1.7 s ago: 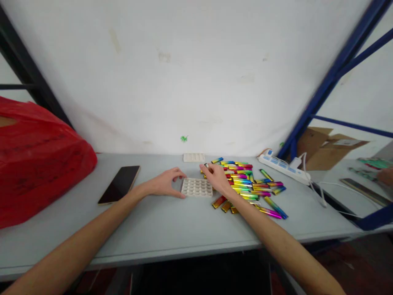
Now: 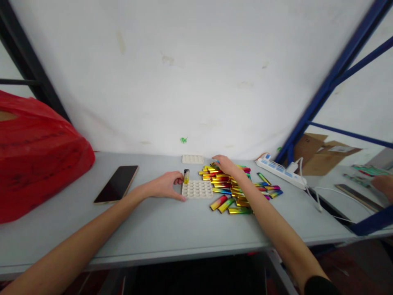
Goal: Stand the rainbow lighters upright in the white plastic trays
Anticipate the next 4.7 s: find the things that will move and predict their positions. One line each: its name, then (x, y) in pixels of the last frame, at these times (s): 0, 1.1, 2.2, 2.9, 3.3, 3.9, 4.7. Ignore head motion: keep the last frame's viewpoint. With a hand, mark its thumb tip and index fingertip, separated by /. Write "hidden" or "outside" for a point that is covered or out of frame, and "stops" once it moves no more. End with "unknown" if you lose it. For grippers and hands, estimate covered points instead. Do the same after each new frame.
blue and gold lighter: (216, 161) (207, 170) (194, 179) (189, 179) stops
green and gold lighter: hidden hidden hidden hidden hidden (221, 167) (212, 163)
right hand: (216, 163)/(211, 160) (200, 165)/(198, 172) (190, 173)/(196, 181) (183, 182)/(188, 179) (191, 176)/(198, 179) (216, 168)/(218, 171) (208, 159)/(209, 160)

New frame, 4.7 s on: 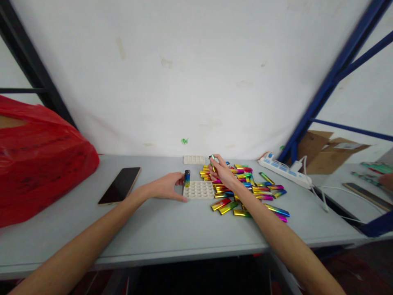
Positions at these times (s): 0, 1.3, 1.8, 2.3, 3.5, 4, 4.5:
green and gold lighter: (212, 163) (191, 182) (186, 181) stops
blue and gold lighter: (227, 163) (227, 163) (227, 163) (222, 164) (209, 167) (208, 174) (195, 183)
right hand: (209, 159)/(210, 160) (188, 178)/(199, 185) (182, 187)/(190, 183) (225, 163)/(221, 160) (202, 162)/(206, 174) (204, 163)/(208, 177) (189, 178)/(198, 183)

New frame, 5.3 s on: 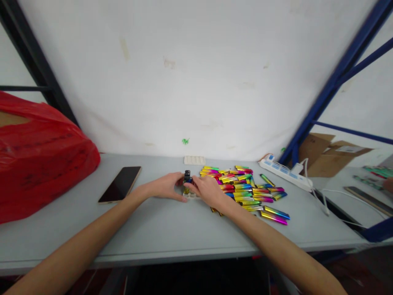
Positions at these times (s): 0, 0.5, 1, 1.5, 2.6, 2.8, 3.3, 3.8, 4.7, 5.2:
red and gold lighter: hidden hidden (217, 175) (220, 166) (212, 174) (203, 179) (189, 190) (185, 190) stops
right hand: (181, 188)/(190, 185) (180, 192)/(188, 187) (213, 179)/(213, 177) (212, 164)/(218, 170) (206, 162)/(209, 178) (198, 172)/(200, 182) (182, 191)/(188, 192) (205, 171)/(206, 176) (217, 172)/(217, 172) (213, 159)/(212, 160)

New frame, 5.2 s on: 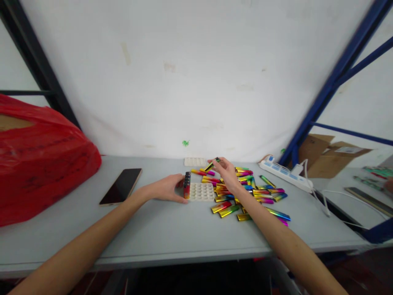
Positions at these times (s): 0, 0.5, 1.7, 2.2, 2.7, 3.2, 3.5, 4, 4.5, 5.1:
green and gold lighter: (212, 165) hidden (196, 180) stops
pink-red and gold lighter: (198, 172) (198, 172) hidden (198, 172) (206, 176) (205, 176) (205, 176) (208, 169) (215, 171) (215, 172)

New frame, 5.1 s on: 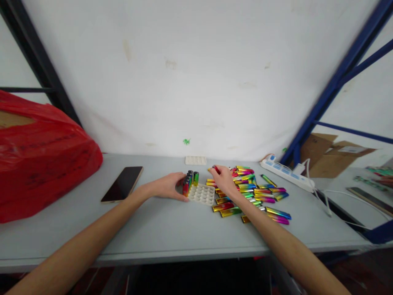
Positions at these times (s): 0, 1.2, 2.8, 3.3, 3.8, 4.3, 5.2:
white plastic tray: (201, 193) (200, 194) (194, 185) (202, 187) stops
gold rainbow lighter: (190, 172) (190, 172) (182, 169) (190, 170) stops
green and gold lighter: (196, 179) (196, 179) (187, 170) (196, 170) stops
pink-red and gold lighter: (216, 170) (197, 181) (188, 177) (197, 173) stops
magenta and gold lighter: hidden hidden (215, 168) (217, 169) (211, 169) (198, 180) (195, 180)
right hand: (209, 167)/(216, 176) (193, 180)/(201, 183) (214, 160)/(213, 164) (208, 163)/(216, 174) (205, 166)/(207, 174) (196, 177)/(201, 182) (230, 163)/(227, 163)

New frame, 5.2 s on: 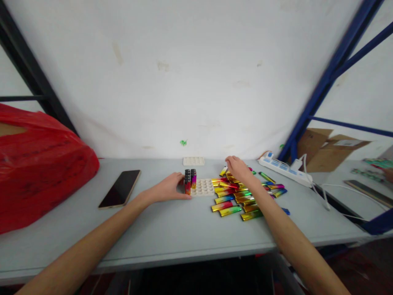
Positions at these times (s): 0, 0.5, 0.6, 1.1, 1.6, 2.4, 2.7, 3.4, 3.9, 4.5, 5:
red and gold lighter: hidden (237, 168) (237, 168) (237, 165) (233, 161) (214, 166) (212, 171) (199, 186) (196, 183) stops
right hand: (228, 162)/(225, 162) (236, 168)/(236, 167) (237, 168)/(238, 170) (234, 165)/(234, 167) (230, 160)/(229, 165) (206, 164)/(210, 172) (204, 168)/(213, 178) (194, 180)/(203, 189) (191, 184)/(198, 186) (204, 170)/(208, 178) (231, 168)/(230, 167)

